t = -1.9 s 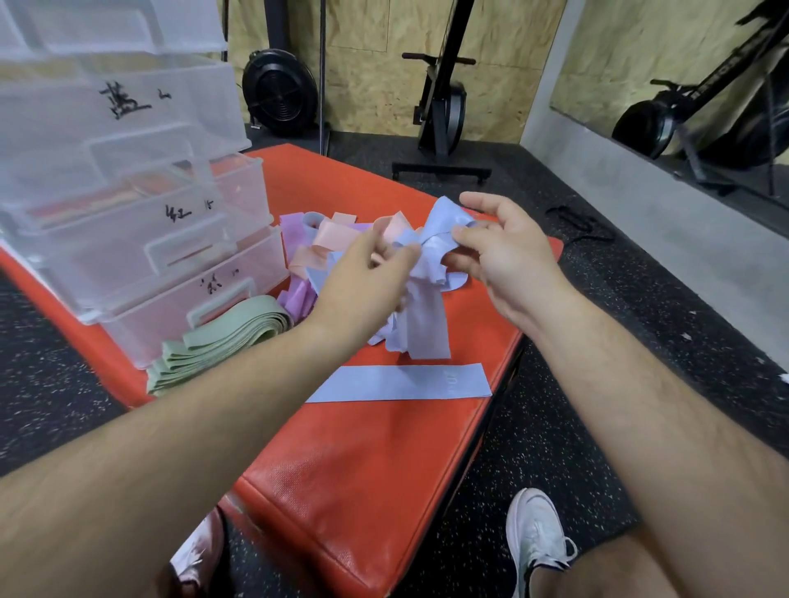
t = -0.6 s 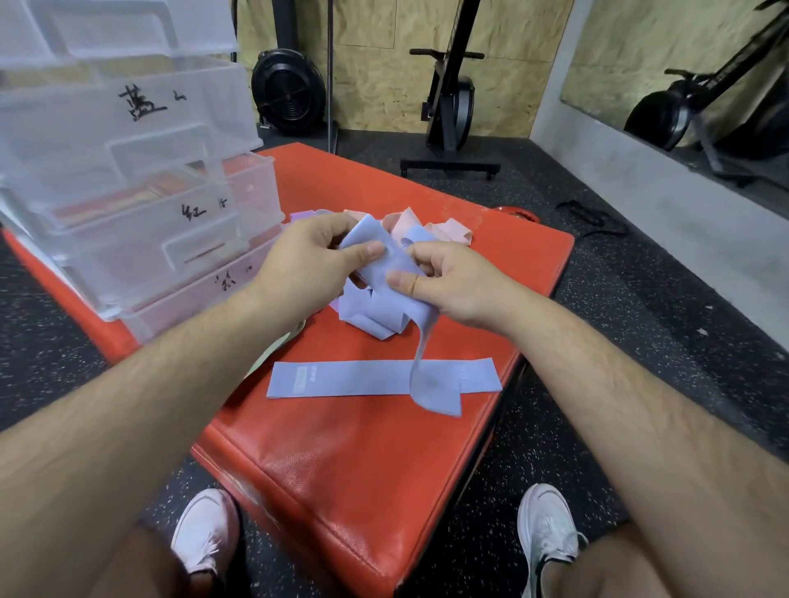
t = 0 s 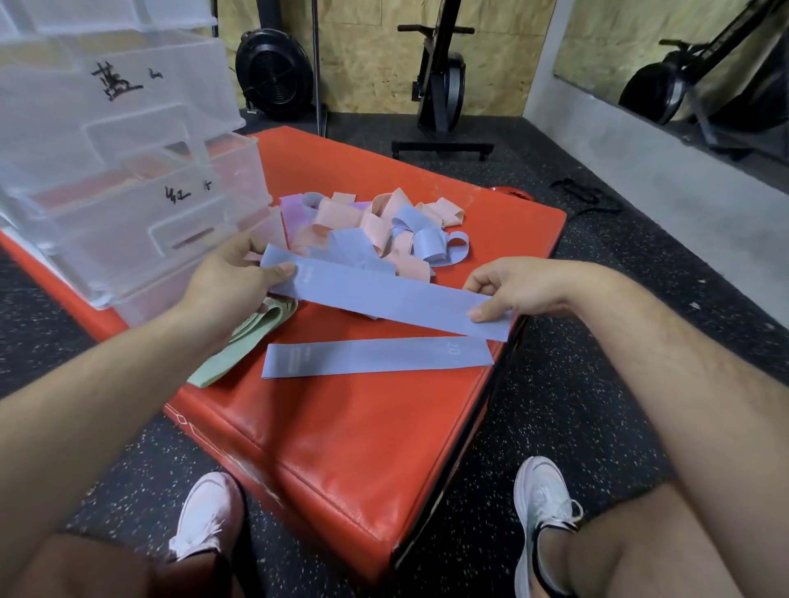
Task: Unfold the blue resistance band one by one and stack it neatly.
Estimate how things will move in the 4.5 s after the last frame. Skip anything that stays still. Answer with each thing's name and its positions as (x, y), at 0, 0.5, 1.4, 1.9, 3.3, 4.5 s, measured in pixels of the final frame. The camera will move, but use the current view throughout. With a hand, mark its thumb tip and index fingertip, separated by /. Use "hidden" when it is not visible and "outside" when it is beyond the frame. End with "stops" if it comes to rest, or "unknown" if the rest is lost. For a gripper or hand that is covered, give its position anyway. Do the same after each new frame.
blue resistance band: (385, 296) (390, 335) (387, 354) (378, 352) stops
blue resistance band: (351, 250) (351, 250) (351, 250) (351, 250) (379, 228) (388, 259)
left hand: (291, 265)/(282, 261) (290, 326)/(281, 314) (266, 346)/(284, 342) (288, 349)/(296, 346) (381, 211)/(375, 190) (390, 227)/(385, 213)
right hand: (472, 320)/(466, 312) (491, 332)/(482, 325) (481, 348)/(477, 343) (449, 322)/(445, 315) (406, 229)/(402, 173) (407, 228)/(401, 204)

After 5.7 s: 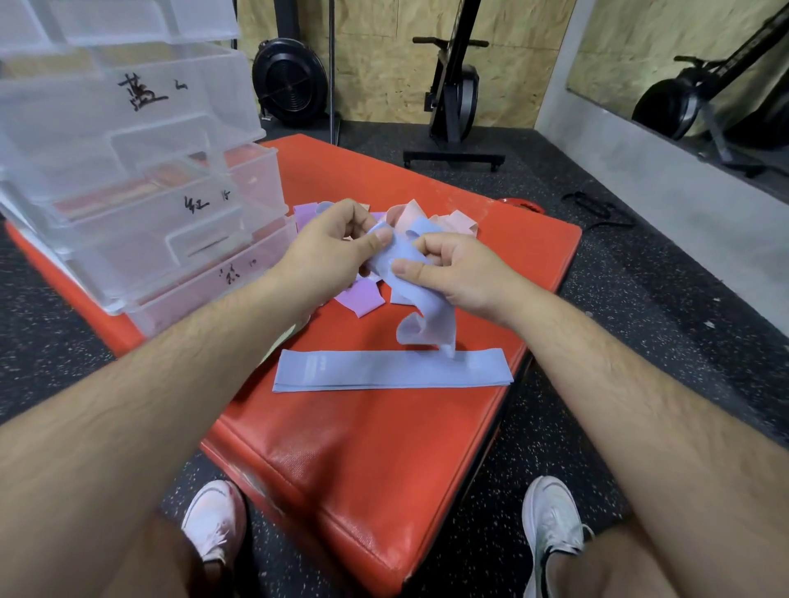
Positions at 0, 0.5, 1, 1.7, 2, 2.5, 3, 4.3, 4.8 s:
blue resistance band: (422, 293) (392, 308) (391, 309) (394, 319) (403, 330) (404, 368) (399, 369) (391, 367) (391, 367)
blue resistance band: hidden hidden hidden (352, 274) (352, 274) (352, 274) (352, 274) (376, 267) (382, 244)
left hand: (385, 229)/(372, 237) (313, 244)/(305, 254) (294, 245)/(287, 255) (282, 270)/(270, 274) (302, 304)/(283, 301) (284, 358)/(297, 358) (280, 360)/(290, 360) (353, 258)/(370, 257) (369, 217)/(367, 207)
right hand: (392, 267)/(413, 278) (428, 316)/(437, 310) (488, 324)/(474, 312) (484, 308)/(490, 325) (504, 327)/(508, 314) (499, 358)/(492, 354) (493, 366)/(487, 360) (378, 288)/(376, 262) (391, 246)/(402, 265)

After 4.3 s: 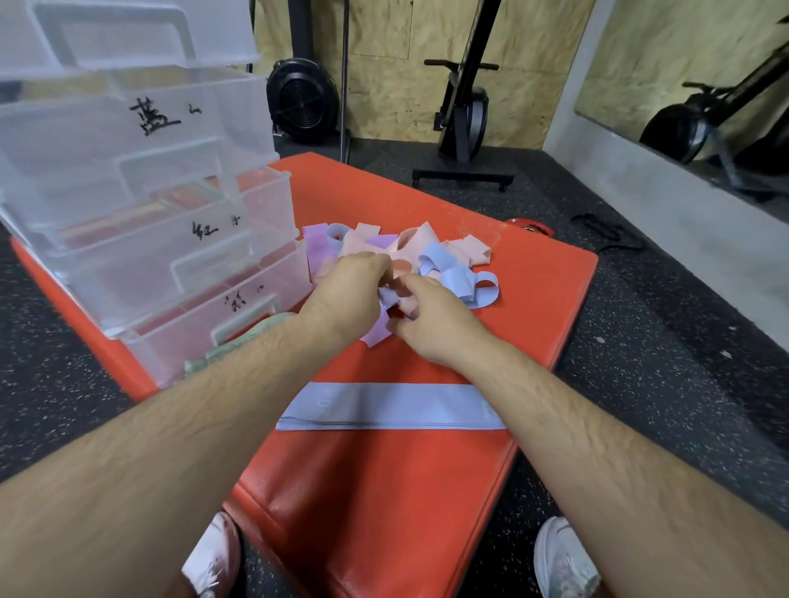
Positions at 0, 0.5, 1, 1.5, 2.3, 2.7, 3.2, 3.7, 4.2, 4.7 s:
blue resistance band: (388, 297) (397, 275) (395, 304) (382, 265) (397, 313) (412, 385) (418, 423) (419, 427) (425, 405) (425, 405)
pink resistance band: (446, 341) (446, 341) (446, 341) (446, 341) (446, 341) (446, 341) (446, 341) (446, 341) (446, 314) (429, 264)
left hand: (365, 288)/(383, 286) (384, 248)/(382, 237) (395, 283)/(392, 281) (348, 237)/(348, 238) (286, 286)/(281, 287) (297, 354)/(301, 341) (300, 390)/(308, 386) (295, 396)/(307, 399) (411, 339)/(419, 332) (425, 288)/(429, 276)
right hand: (390, 319)/(389, 291) (405, 276)/(417, 296) (403, 283)/(406, 289) (413, 289)/(423, 298) (506, 313)/(508, 312) (525, 371)/(526, 364) (516, 402)/(514, 396) (511, 404)/(508, 405) (455, 341)/(434, 337) (446, 275)/(417, 254)

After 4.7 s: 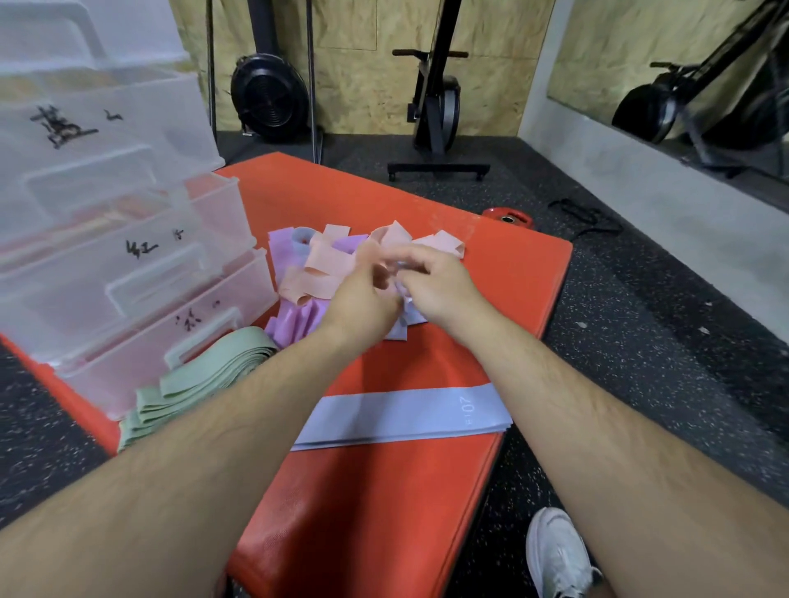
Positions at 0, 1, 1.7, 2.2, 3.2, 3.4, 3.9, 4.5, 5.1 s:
blue resistance band: (422, 275) (420, 260) (420, 292) (423, 300) (414, 313) (414, 303) (402, 306) (374, 302) (376, 300)
pink resistance band: (385, 271) (389, 288) hidden hidden hidden hidden hidden hidden hidden
left hand: (393, 292)/(396, 279) (390, 292)/(394, 271) (410, 246)/(398, 242) (406, 284)/(395, 282) (397, 251)/(383, 237) (380, 234)/(379, 231) (386, 223)/(374, 235) (364, 251)/(380, 231) (311, 238)/(316, 244)
right hand: (413, 277)/(381, 257) (438, 263)/(423, 252) (438, 238)/(455, 182) (430, 240)/(452, 189) (413, 267)/(405, 257) (425, 272)/(421, 238) (407, 258)/(408, 252) (377, 273)/(376, 278) (383, 332)/(391, 316)

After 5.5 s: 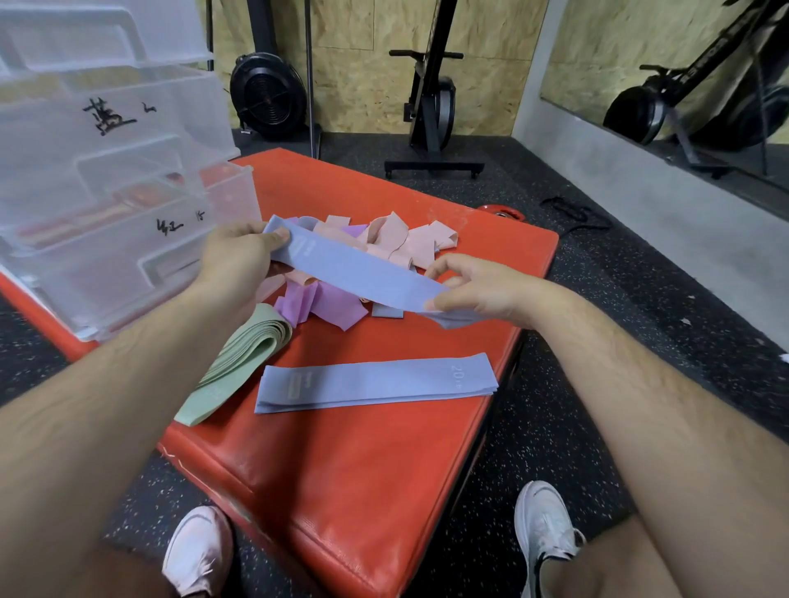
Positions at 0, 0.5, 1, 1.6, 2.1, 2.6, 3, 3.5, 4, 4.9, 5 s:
blue resistance band: (367, 275) (360, 288) (369, 263) (379, 311) (375, 384) (381, 387) (380, 387) (382, 378) stops
blue resistance band: (388, 311) (388, 311) (388, 311) (388, 311) (388, 311) (388, 311) (388, 311) (388, 311) (407, 281) (370, 285) (363, 284)
left hand: (285, 236)/(290, 237) (265, 247)/(259, 250) (272, 260)/(269, 260) (276, 310)/(257, 305) (271, 364)/(278, 357) (272, 372)/(277, 373) (271, 375)/(279, 382) (367, 331)/(368, 330) (384, 302)/(385, 309) (366, 259)/(356, 272) (346, 262)/(354, 269)
right hand: (424, 308)/(423, 291) (454, 339)/(449, 315) (487, 271)/(475, 260) (489, 291)/(476, 279) (489, 359)/(473, 353) (486, 373)/(471, 366) (481, 370)/(472, 367) (419, 310)/(419, 323) (430, 288)/(429, 301) (401, 270)/(393, 253) (379, 271)/(375, 250)

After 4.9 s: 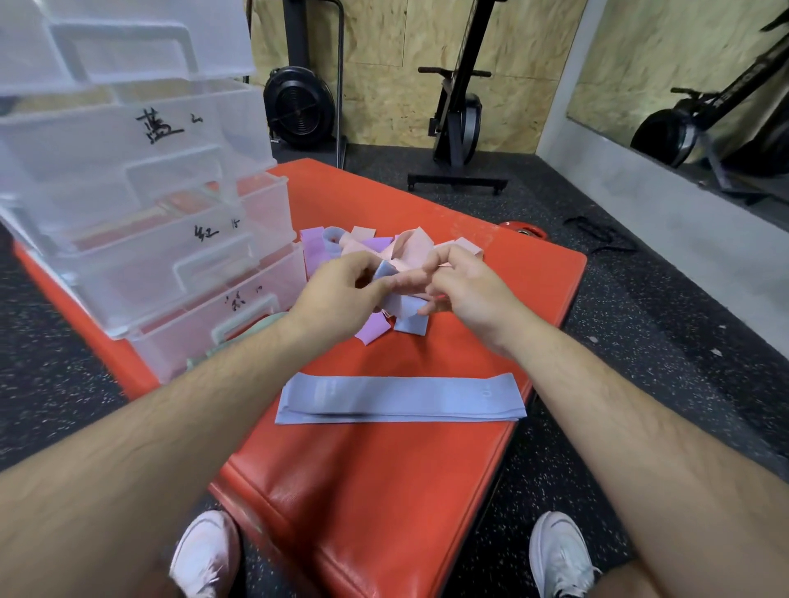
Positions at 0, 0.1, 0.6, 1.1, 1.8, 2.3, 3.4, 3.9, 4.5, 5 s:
blue resistance band: (401, 302) (394, 300) (379, 308) (388, 315) (412, 326) (406, 393) (392, 399) stops
left hand: (396, 274)/(385, 287) (375, 276)/(383, 283) (359, 272)/(358, 279) (330, 275)/(327, 281) (314, 304)/(314, 310) (303, 376)/(311, 353) (367, 338)/(376, 340) (379, 305)/(384, 294) (341, 285)/(340, 266) (331, 276)/(335, 267)
right hand: (430, 287)/(424, 270) (408, 287)/(405, 266) (389, 318)/(413, 320) (452, 342)/(456, 341) (512, 327)/(508, 320) (508, 388)/(499, 385) (439, 336)/(427, 331) (414, 301)/(399, 299) (350, 258)/(335, 247) (342, 243)/(331, 246)

